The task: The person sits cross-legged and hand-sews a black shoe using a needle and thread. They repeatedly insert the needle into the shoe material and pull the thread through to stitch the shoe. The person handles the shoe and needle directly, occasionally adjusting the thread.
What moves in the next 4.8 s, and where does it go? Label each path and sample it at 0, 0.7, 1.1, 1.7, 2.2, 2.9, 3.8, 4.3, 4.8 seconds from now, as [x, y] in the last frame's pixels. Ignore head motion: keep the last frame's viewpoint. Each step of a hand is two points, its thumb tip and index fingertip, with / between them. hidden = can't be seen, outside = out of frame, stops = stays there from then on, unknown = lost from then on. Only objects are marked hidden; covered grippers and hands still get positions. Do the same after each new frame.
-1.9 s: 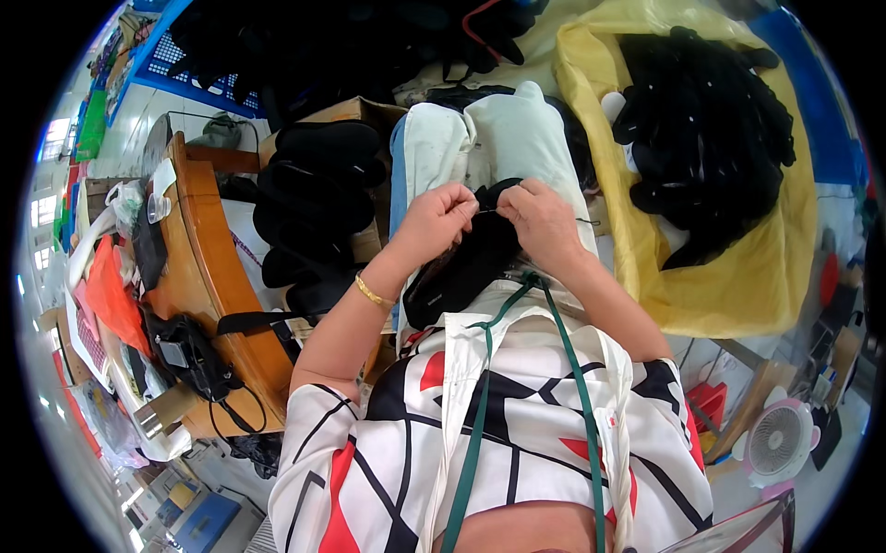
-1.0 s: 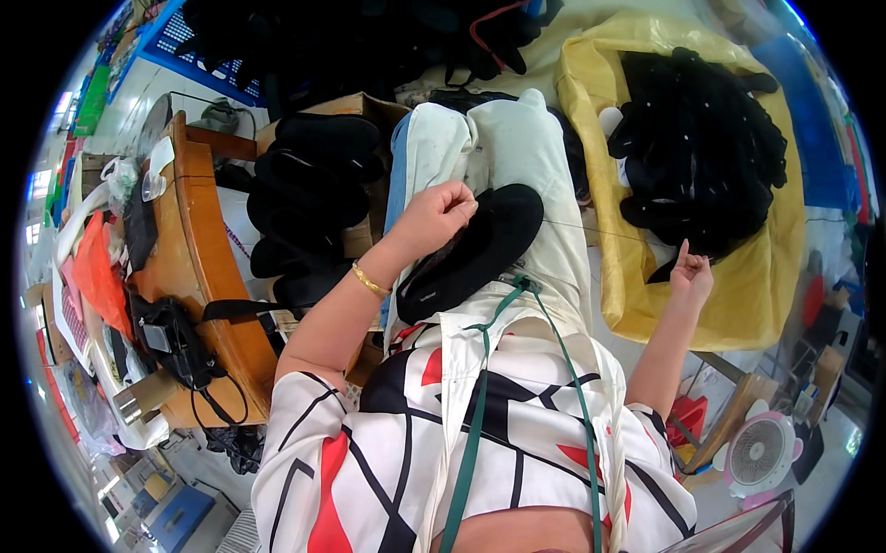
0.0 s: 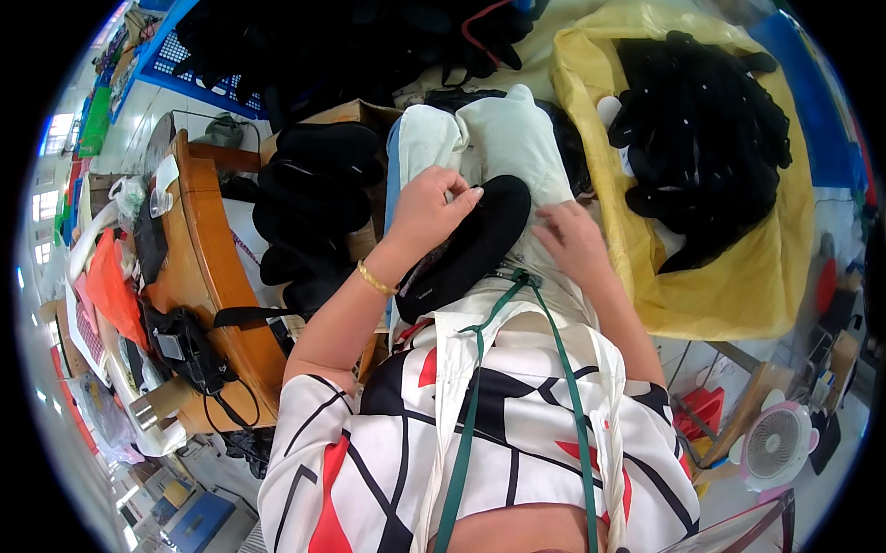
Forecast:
needle with black thread: [541, 214] [487, 206] [475, 204] [704, 213] [777, 208] [520, 208] [483, 194] stops
small metal scissors: [511, 271] [511, 271] [511, 271] [511, 271] [511, 271] [511, 271] [516, 215] [510, 210] [498, 236]
left hand: [480, 196]/[463, 194] [478, 219]/[476, 222] [480, 212]/[480, 217] [484, 213]/[476, 214] [487, 207]/[478, 210] [484, 197]/[477, 197] stops
right hand: [540, 229]/[544, 217] [502, 206]/[503, 203] [483, 201]/[484, 203] [716, 216]/[710, 213] [800, 215]/[793, 213] [529, 221]/[530, 219] [511, 224]/[528, 213] [506, 216]/[522, 211] [496, 240]/[513, 228]

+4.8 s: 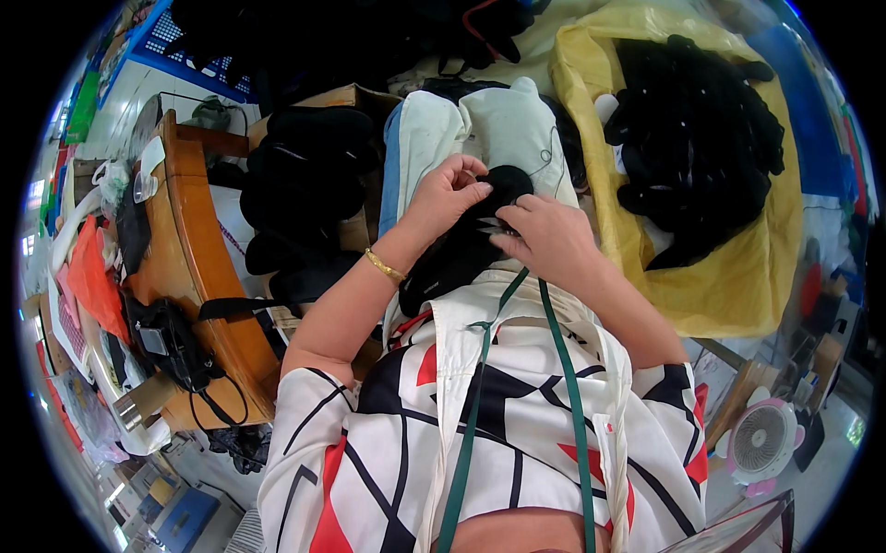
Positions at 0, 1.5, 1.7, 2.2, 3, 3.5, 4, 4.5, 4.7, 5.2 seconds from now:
black cloth shoe: [462, 246] [534, 187] [766, 91] hidden hidden hidden hidden hidden hidden hidden
needle with black thread: [483, 181] [490, 204] [478, 205] [460, 186] [511, 179] [504, 182] [509, 199] [493, 235] [485, 242] [482, 247]
small metal scissors: [500, 227] [489, 258] [489, 258] [489, 258] [489, 258] [489, 258] [489, 258] hidden hidden hidden
black bow with bead: hidden hidden hidden hidden [490, 196] [483, 195] [480, 208] [485, 244] [485, 249] [485, 255]
left hand: [485, 185]/[485, 185] [486, 224]/[481, 207] [472, 215]/[472, 201] [457, 194]/[455, 186] [478, 199]/[472, 199] [476, 200]/[477, 193] [475, 220]/[478, 204] [467, 247]/[475, 229] [469, 252]/[476, 234] [467, 254]/[476, 237]
right hand: [500, 231]/[517, 219] [601, 185]/[585, 198] [773, 160]/[741, 143] [574, 200]/[566, 198] [506, 183]/[497, 195] [495, 189]/[503, 203] [495, 207]/[499, 203] [512, 238]/[503, 235] [508, 245]/[497, 238] [505, 249]/[495, 246]

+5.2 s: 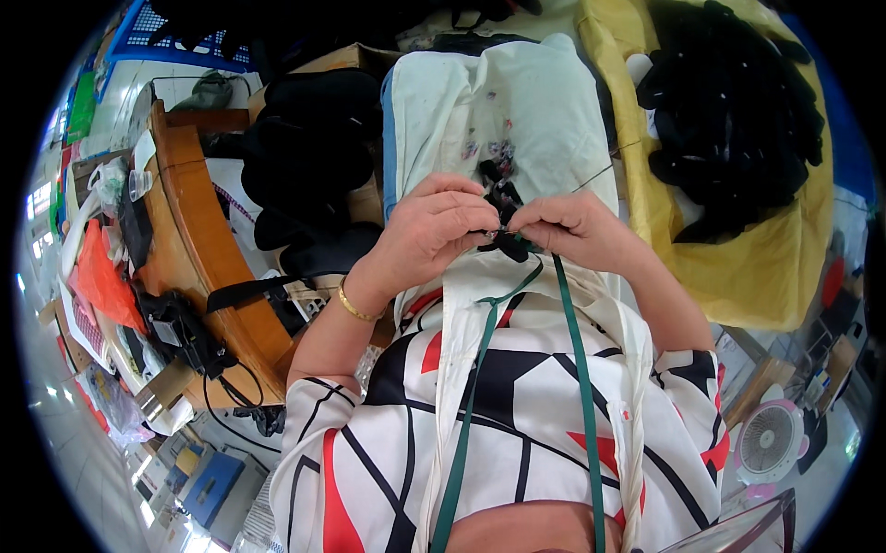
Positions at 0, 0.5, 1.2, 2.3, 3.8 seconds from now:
small metal scissors: hidden hidden hidden [520, 258] [506, 233]
black bow with bead: [504, 242] [504, 248] [503, 253] [517, 228] [488, 211]
left hand: [484, 239]/[494, 222] [491, 248]/[497, 233] [489, 260]/[493, 244] [505, 236]/[510, 227] [459, 207]/[460, 202]
right hand: [526, 233]/[515, 229] [521, 243]/[512, 239] [513, 247]/[506, 236] [524, 301]/[512, 300] [508, 221]/[506, 205]

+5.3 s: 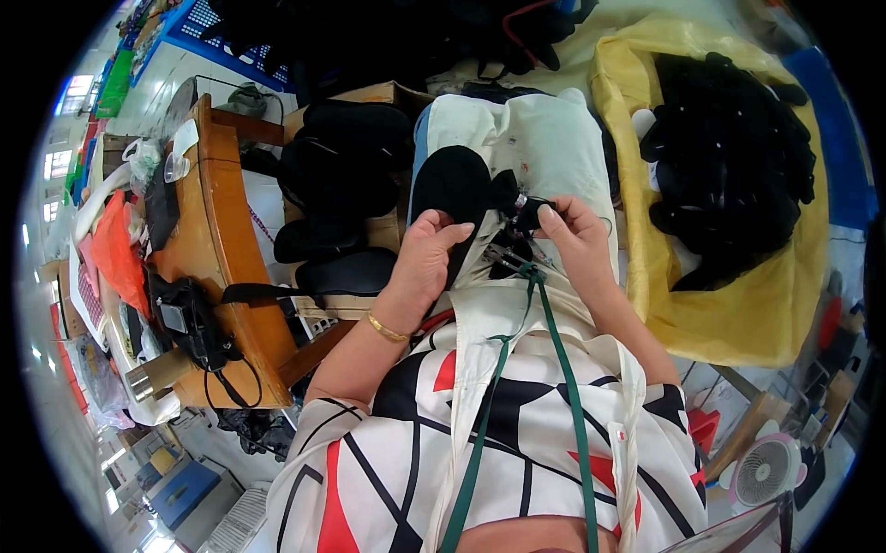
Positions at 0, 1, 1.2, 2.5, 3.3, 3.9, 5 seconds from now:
black cloth shoe: [448, 200] [449, 207] [451, 208] [452, 210] [455, 210] [451, 212] [452, 174]
needle with black thread: [548, 206] [473, 211] [474, 212] [482, 221] [483, 221] [483, 216] [718, 156]
black bow with bead: [526, 209] [500, 229] [501, 230] [501, 229] hidden hidden [477, 189]
left hand: [468, 224]/[458, 218] [457, 210]/[456, 192] [458, 211]/[457, 193] [468, 214]/[471, 197] [465, 213]/[473, 203] [466, 210]/[476, 201] [490, 204]/[476, 201]
right hand: [541, 211]/[537, 206] [488, 222]/[486, 214] [491, 224]/[486, 215] [498, 232]/[491, 226] [497, 230]/[492, 219] [490, 225]/[491, 211] [726, 155]/[723, 159]

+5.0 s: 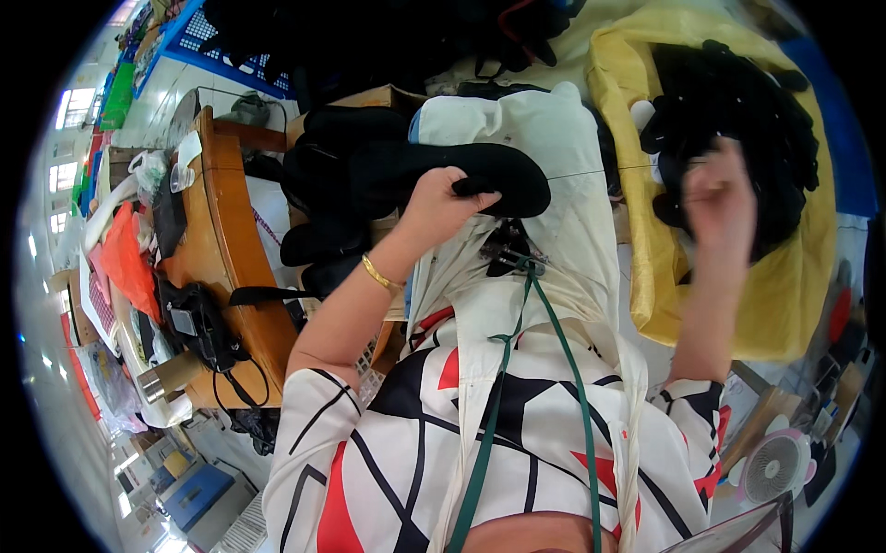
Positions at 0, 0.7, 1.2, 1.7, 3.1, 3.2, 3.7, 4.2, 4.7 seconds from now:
black cloth shoe: [450, 173] [517, 203] [512, 199] [517, 202] [506, 196] stops
needle with black thread: [717, 147] [823, 294] hidden hidden [535, 239] [539, 242] [554, 243] [554, 243] hidden
black bow with bead: [475, 187] [529, 233] [512, 230] [520, 234] [530, 242] [534, 243] [544, 239] [544, 238] [533, 241]
left hand: [488, 202]/[474, 199] [529, 244]/[526, 228] [530, 236]/[528, 227] [524, 232]/[525, 229] [519, 234]/[521, 229] [525, 239]/[525, 233] [539, 243]/[538, 237] [537, 241]/[537, 238] [534, 247]/[534, 246]
right hand: [725, 145]/[721, 149] [829, 310]/[821, 295] unknown

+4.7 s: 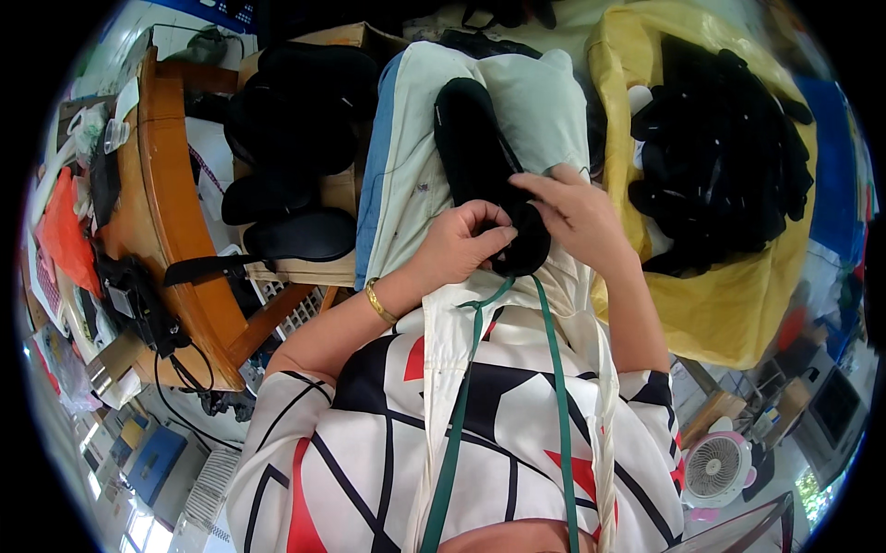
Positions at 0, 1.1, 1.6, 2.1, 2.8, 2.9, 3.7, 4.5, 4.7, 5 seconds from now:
needle with black thread: hidden [478, 228] [785, 308] [473, 199] [470, 218] [470, 218] [454, 206] [696, 151] [793, 219] [503, 203]
black bow with bead: [509, 225] [468, 227] [456, 228] [458, 224] stops
left hand: [511, 232]/[509, 230] [467, 234]/[469, 222] [451, 232]/[461, 223] [438, 231]/[458, 223] [440, 234]/[458, 228] [440, 234]/[458, 228] [447, 237]/[462, 230] [445, 229]/[458, 219] [450, 228]/[460, 220] [448, 224]/[451, 212]
right hand: [540, 211]/[524, 185] [519, 219]/[517, 223] [792, 315]/[789, 316] [491, 213]/[489, 205] [488, 236]/[481, 222] [488, 236]/[482, 222] [470, 212]/[477, 202] [715, 159]/[708, 178] [803, 224]/[796, 221] [522, 206]/[515, 195]

